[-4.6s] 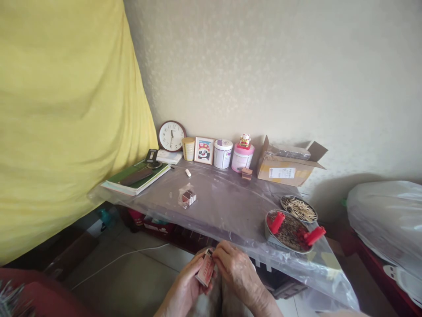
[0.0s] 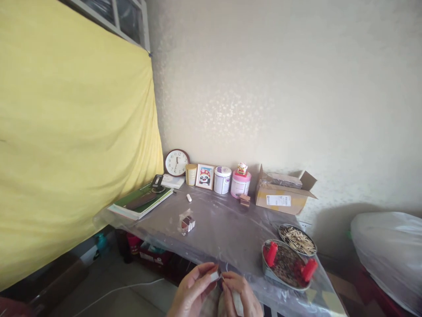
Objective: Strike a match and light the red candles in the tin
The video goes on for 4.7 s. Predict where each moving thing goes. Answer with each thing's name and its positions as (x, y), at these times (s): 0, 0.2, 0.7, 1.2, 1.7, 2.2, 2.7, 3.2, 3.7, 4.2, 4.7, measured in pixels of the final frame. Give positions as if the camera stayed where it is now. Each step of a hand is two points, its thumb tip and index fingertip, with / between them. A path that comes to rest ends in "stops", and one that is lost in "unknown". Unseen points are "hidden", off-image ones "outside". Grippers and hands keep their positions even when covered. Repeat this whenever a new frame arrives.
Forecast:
small red matchbox: (214, 276) (214, 274) (217, 273) (217, 275) (217, 274) (213, 273) (205, 273) stops
wooden matchstick: (222, 276) (224, 275) (245, 280) (248, 263) (241, 287) (263, 257) (284, 256) (284, 252) (279, 248) stops
left hand: (208, 273)/(212, 266) (209, 270)/(214, 266) (215, 271)/(218, 266) (212, 272)/(216, 268) (214, 270)/(218, 267) (207, 270)/(211, 268) (198, 269)/(205, 267) stops
right hand: (227, 287)/(223, 283) (231, 288)/(227, 283) (244, 287)/(241, 284) (252, 270)/(250, 269) (239, 288)/(236, 284) (269, 268)/(268, 269) (291, 266)/(289, 267) (290, 260)/(288, 259) (286, 255)/(284, 255) stops

